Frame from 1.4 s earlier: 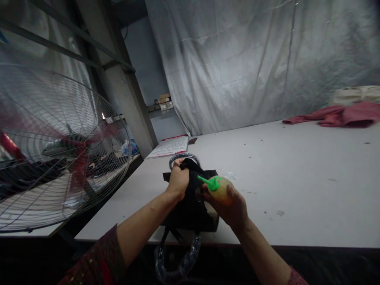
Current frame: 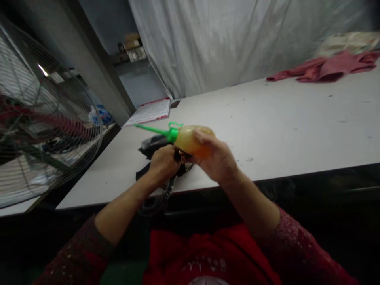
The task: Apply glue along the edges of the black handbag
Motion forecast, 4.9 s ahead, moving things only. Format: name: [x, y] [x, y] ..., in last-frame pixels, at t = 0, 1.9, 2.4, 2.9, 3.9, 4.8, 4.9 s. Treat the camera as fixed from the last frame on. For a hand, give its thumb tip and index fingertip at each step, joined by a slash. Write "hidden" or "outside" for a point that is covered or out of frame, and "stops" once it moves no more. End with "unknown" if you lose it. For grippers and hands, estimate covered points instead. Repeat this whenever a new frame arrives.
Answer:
black handbag: [157, 162] [150, 164] [161, 153] [177, 153] [190, 190] [190, 194] [190, 194]
glue bottle with green nozzle: [191, 140] hidden hidden [280, 179] [262, 162] [242, 154] [242, 154]
left hand: [177, 155]/[178, 154] [150, 157]/[153, 143] [156, 125]/[160, 125] [185, 129]/[184, 129] [206, 157]/[205, 158] stops

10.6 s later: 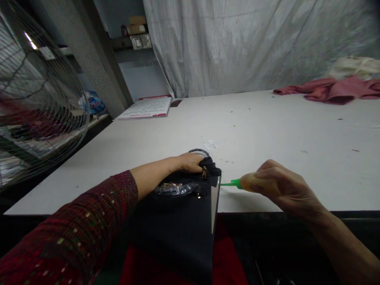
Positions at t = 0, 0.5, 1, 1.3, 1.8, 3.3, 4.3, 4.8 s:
glue bottle with green nozzle: [255, 183] [255, 182] [257, 178] [255, 177] [258, 176] [247, 173] [257, 181] [253, 182]
right hand: [251, 183]/[252, 179] [256, 186]/[256, 181] [251, 179]/[255, 175] [250, 180]/[254, 174] [253, 178]/[256, 172] [247, 175]/[248, 173] [255, 183]/[255, 178] [254, 185]/[255, 181]

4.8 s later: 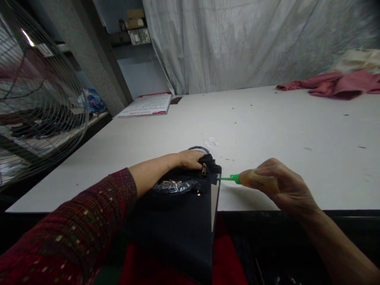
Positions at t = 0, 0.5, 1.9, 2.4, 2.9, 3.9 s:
glue bottle with green nozzle: [254, 180] [256, 190] [259, 207] hidden hidden [265, 220]
right hand: [255, 184]/[256, 179] [257, 191]/[255, 186] [265, 215]/[263, 205] unknown

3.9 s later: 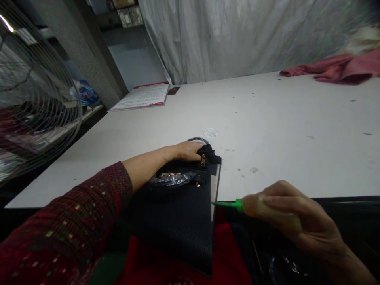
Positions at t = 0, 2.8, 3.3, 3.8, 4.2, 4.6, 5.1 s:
black handbag: [175, 206] hidden hidden [175, 202] [165, 212] [158, 206] [168, 170]
glue bottle with green nozzle: [265, 209] outside outside [355, 254] [365, 241] [342, 232] [314, 224]
right hand: [265, 206]/[262, 196] outside/[373, 262] unknown

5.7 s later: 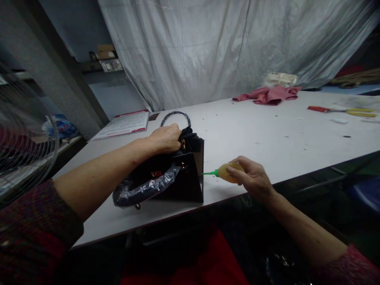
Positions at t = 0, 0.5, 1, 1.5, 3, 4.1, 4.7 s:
glue bottle with green nozzle: [230, 172] [230, 162] [228, 163] [226, 163] [226, 169] [228, 169] [225, 173]
left hand: [178, 142]/[176, 139] [180, 138]/[180, 136] [183, 138]/[183, 137] stops
right hand: [226, 166]/[229, 170] [226, 158]/[225, 161] [224, 159]/[225, 164] [222, 159]/[224, 165] [220, 161]/[230, 168] [223, 163]/[232, 169] [221, 166]/[231, 173]

